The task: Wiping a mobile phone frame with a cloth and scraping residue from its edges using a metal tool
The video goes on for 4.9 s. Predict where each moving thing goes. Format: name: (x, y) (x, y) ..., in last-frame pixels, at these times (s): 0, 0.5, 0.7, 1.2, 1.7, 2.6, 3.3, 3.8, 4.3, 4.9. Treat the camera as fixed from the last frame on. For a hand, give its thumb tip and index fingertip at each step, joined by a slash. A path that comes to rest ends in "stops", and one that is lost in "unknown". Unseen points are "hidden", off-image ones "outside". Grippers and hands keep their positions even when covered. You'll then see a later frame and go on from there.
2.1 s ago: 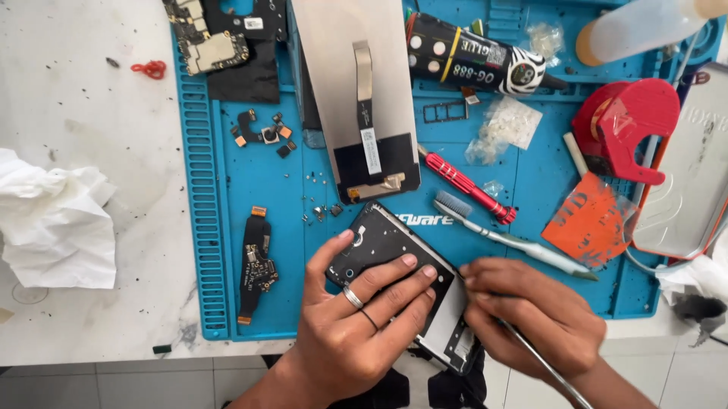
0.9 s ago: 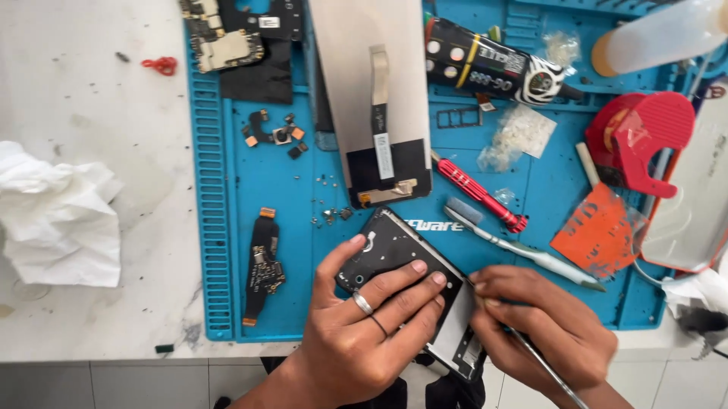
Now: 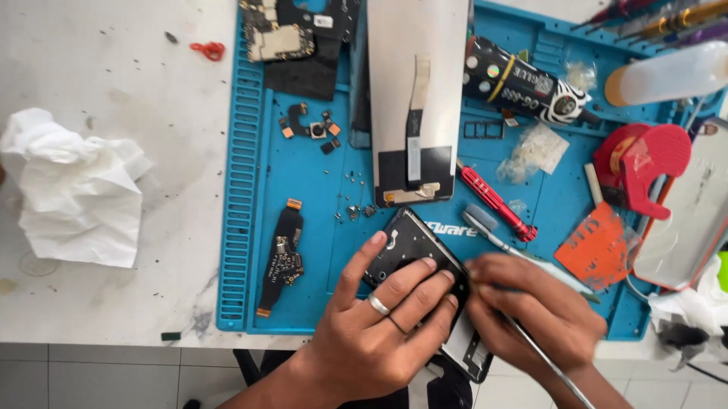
thin metal scraping tool: (541, 354) (544, 359) (552, 371) (587, 344) (579, 329) (573, 347) (542, 347) (547, 330) (535, 328) (525, 328)
right hand: (465, 284)/(484, 303) (458, 277)/(478, 298) (479, 305)/(500, 323) (474, 287)/(496, 299) (466, 274)/(485, 287) (482, 288)/(504, 303) (467, 277)/(484, 295) (458, 266)/(480, 282) (449, 256)/(470, 273) (444, 256)/(462, 274)

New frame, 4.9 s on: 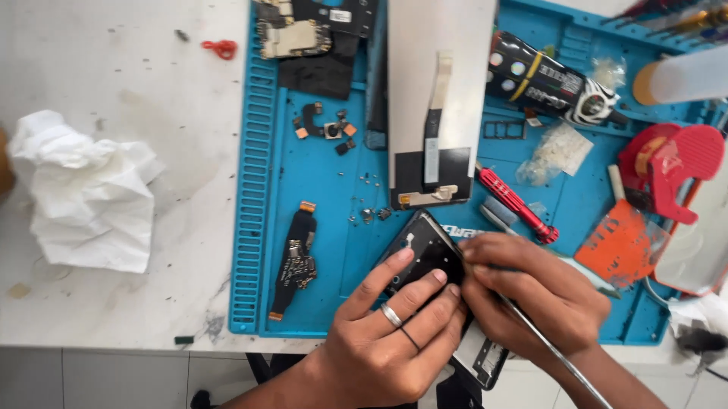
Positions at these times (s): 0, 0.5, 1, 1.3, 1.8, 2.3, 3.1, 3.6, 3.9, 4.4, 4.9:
black phone frame: (448, 299) (450, 305) (456, 321) (460, 324) (460, 330) (454, 330) (452, 325) (458, 328) (457, 326) stops
thin metal scraping tool: (548, 344) (560, 350) (558, 362) (557, 365) (561, 375) (559, 375) (554, 366) (557, 360) (553, 366) (577, 351) (591, 336)
left hand: (465, 318)/(466, 316) (467, 318)/(467, 317) (468, 338)/(470, 329) (447, 329)/(459, 312) (444, 333)/(460, 316) (442, 331)/(454, 316) stops
right hand: (463, 267)/(481, 285) (459, 265)/(484, 284) (473, 291)/(493, 305) (464, 280)/(484, 297) (466, 285)/(484, 301) (473, 293)/(493, 311) (462, 280)/(482, 300) (455, 267)/(474, 288) (462, 280)/(481, 299) (471, 287)/(493, 298) (466, 274)/(489, 289)

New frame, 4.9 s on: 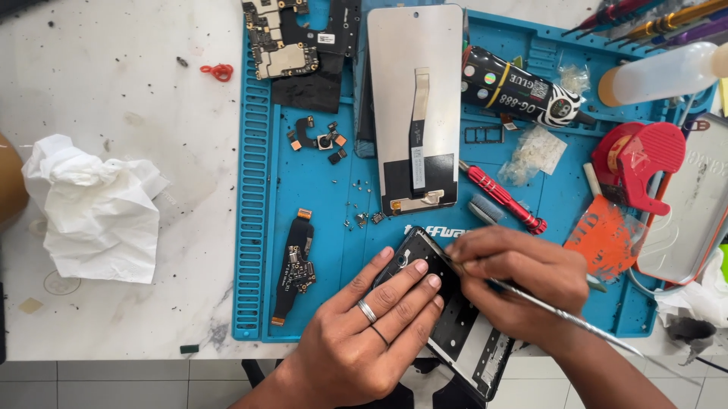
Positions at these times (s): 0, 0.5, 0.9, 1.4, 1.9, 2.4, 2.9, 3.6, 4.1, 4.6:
black phone frame: (446, 312) (452, 312) (449, 311) (455, 311) (453, 308) (458, 308) (464, 308) (468, 311) stops
thin metal scraping tool: (571, 318) (571, 312) (584, 361) (579, 363) (570, 359) (572, 360) (564, 365) (560, 365) (566, 367) (569, 378)
right hand: (454, 268)/(476, 281) (454, 263)/(474, 277) (497, 303)/(515, 325) (490, 298)/(513, 317) (488, 298)/(510, 315) (489, 298)/(512, 317) (486, 291)/(509, 315) (482, 282)/(497, 303) (486, 292)/(502, 306) (495, 305)/(515, 323)

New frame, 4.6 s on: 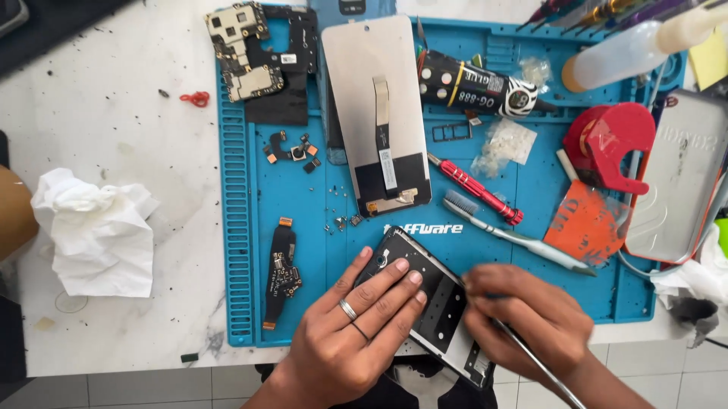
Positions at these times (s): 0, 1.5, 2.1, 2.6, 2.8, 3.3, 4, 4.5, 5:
thin metal scraping tool: (537, 360) (524, 351) (508, 334) (502, 319) (498, 315) (510, 312) (496, 314) (494, 320) (497, 287)
right hand: (464, 295)/(486, 311) (445, 289)/(461, 292) (425, 266)/(441, 276) (412, 252)/(431, 263) (407, 249)/(428, 260) (417, 252)/(437, 267) (412, 247)/(432, 266) (407, 254)/(427, 264) (409, 235)/(437, 255)

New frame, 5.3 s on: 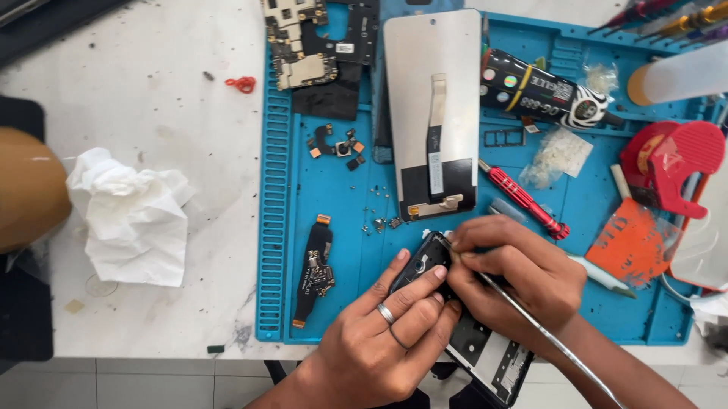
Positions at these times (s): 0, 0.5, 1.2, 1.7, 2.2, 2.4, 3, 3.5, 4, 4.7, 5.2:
black phone frame: (466, 318) (466, 320) (465, 320) (473, 322) (467, 321) (469, 321) (468, 329) (459, 374) stops
thin metal scraping tool: (541, 329) (540, 345) (539, 349) (540, 347) (545, 334) (543, 337) (557, 325) (637, 343) (570, 391) (588, 381) (562, 389)
left hand: (454, 316)/(460, 307) (455, 316)/(456, 312) (457, 315)/(457, 311) (458, 318)/(459, 309) (458, 316)/(460, 310) (455, 315)/(459, 309) (449, 325)/(452, 317) (460, 400)/(454, 386) (475, 382)/(463, 394) (491, 399)/(464, 389) (491, 391)/(469, 387)
right hand: (452, 250)/(481, 275) (455, 274)/(478, 283) (457, 278)/(480, 286) (452, 272)/(473, 278) (452, 254)/(482, 279) (449, 255)/(477, 276) (446, 251)/(467, 268) (520, 299)/(541, 304) (496, 333)/(513, 346) (502, 329)/(525, 343) (489, 338)/(506, 346)

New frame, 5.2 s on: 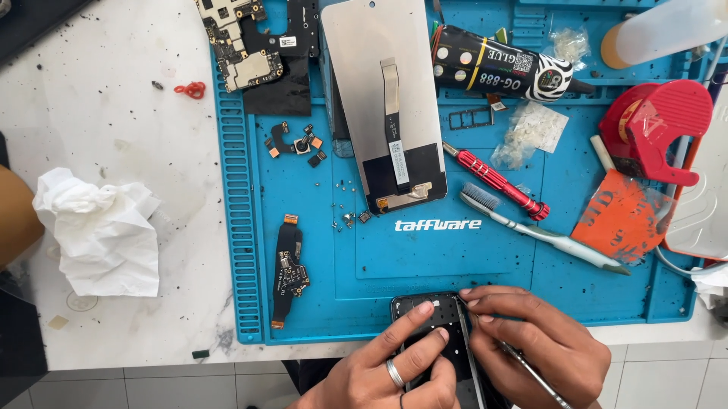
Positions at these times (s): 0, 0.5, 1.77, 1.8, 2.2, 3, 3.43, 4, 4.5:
thin metal scraping tool: (537, 377) (597, 361) (583, 368) (582, 370) (567, 354) (542, 378) (589, 355) (551, 375) (613, 369)
left hand: (464, 382)/(446, 378) (443, 372)/(420, 396) (447, 379)/(419, 396) (448, 382)/(421, 396) (450, 386)/(424, 393) (453, 389)/(433, 405) (446, 382)/(420, 408) (459, 389)/(436, 403) (433, 367)/(425, 377)
right hand: (463, 328)/(481, 335) (484, 309)/(506, 323) (475, 312)/(495, 329) (475, 312)/(495, 329) (471, 313)/(486, 324) (467, 322)/(485, 334) (483, 311)/(504, 323) (464, 321)/(484, 331) (486, 316)/(506, 324)

